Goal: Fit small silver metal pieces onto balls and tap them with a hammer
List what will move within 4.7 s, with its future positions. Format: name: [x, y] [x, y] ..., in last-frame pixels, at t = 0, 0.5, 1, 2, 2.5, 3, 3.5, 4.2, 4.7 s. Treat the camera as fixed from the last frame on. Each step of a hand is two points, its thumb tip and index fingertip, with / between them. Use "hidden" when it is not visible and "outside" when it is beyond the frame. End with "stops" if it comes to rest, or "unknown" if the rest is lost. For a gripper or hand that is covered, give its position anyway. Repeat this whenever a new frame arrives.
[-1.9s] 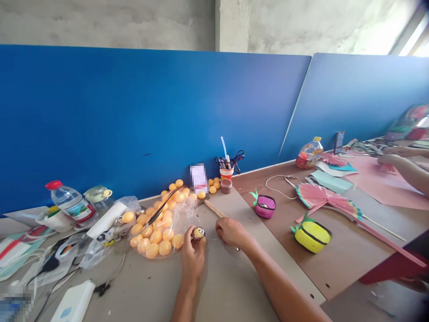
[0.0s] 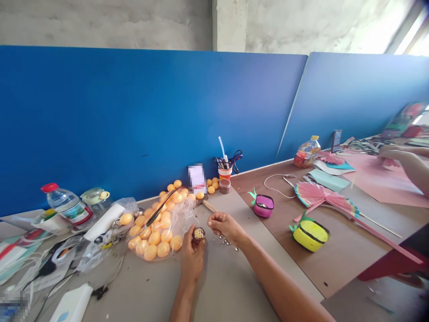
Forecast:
left hand: [203, 237]/[196, 225] [204, 242]/[200, 226] [202, 244]/[201, 227] [202, 246]/[203, 230] [201, 240]/[198, 226] stops
right hand: [207, 223]/[210, 225] [208, 233]/[207, 232] [204, 235]/[207, 234] [205, 237]/[209, 234] [223, 230]/[219, 230] [224, 226]/[221, 229] [226, 226]/[224, 229] [209, 221]/[213, 224] [209, 221]/[209, 224]

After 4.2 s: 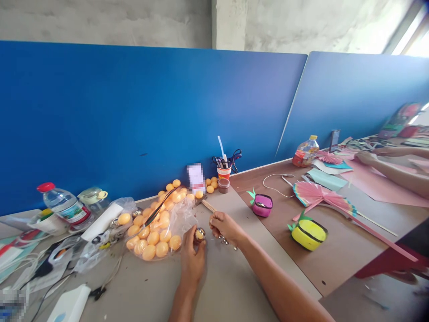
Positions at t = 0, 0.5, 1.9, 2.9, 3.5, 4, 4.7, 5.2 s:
right hand: [208, 220]/[211, 224] [208, 221]/[208, 223] [205, 232]/[205, 231] [202, 232]/[205, 232] [200, 232]/[204, 231] [223, 231]/[219, 229] [219, 228]/[212, 227] [215, 224]/[210, 223]

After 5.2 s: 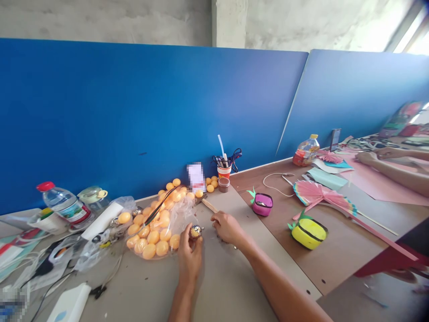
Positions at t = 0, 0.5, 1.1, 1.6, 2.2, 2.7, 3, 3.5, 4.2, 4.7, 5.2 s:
right hand: [215, 223]/[210, 222] [207, 231]/[204, 233] [204, 221]/[206, 223] [202, 231]/[203, 230] [201, 232]/[203, 232] [203, 233]/[204, 232] [202, 232]/[204, 232] [200, 233]/[205, 232] [210, 223]/[212, 223] [223, 237]/[216, 235] [222, 236]/[216, 238]

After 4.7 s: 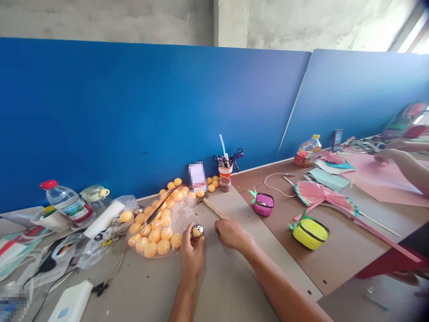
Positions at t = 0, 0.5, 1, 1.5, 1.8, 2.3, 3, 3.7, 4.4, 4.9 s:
right hand: [224, 237]/[217, 235] [223, 236]/[217, 237] [210, 224]/[209, 223] [206, 229]/[205, 226] [204, 231]/[205, 230] [202, 230]/[205, 230] [202, 232]/[205, 231] [201, 231]/[206, 230] [225, 236]/[218, 233] [219, 238]/[214, 234]

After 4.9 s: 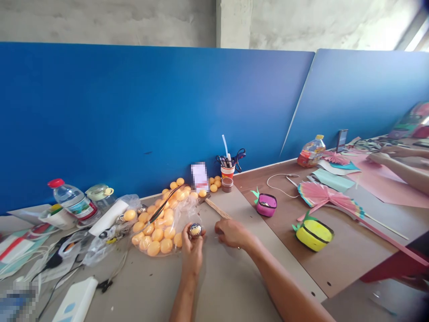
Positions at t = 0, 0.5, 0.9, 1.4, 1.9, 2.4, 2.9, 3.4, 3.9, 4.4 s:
right hand: [222, 238]/[216, 234] [222, 235]/[215, 237] [216, 222]/[212, 223] [210, 231]/[207, 233] [208, 222]/[208, 223] [205, 228]/[206, 226] [202, 231]/[201, 232] [203, 232]/[201, 233] [203, 233]/[205, 234] [211, 228]/[210, 227]

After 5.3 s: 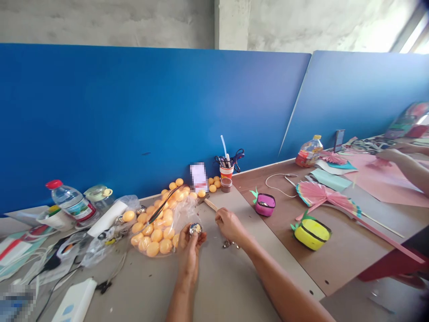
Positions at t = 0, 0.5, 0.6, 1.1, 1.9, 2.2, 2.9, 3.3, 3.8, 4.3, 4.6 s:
right hand: [221, 222]/[216, 224] [206, 224]/[207, 225] [206, 228]/[206, 227] [205, 233]/[204, 232] [204, 232]/[204, 230] [202, 233]/[204, 231] [222, 235]/[217, 229] [231, 229]/[226, 229] [232, 236]/[226, 233] [231, 247]/[223, 243] [224, 237]/[219, 238]

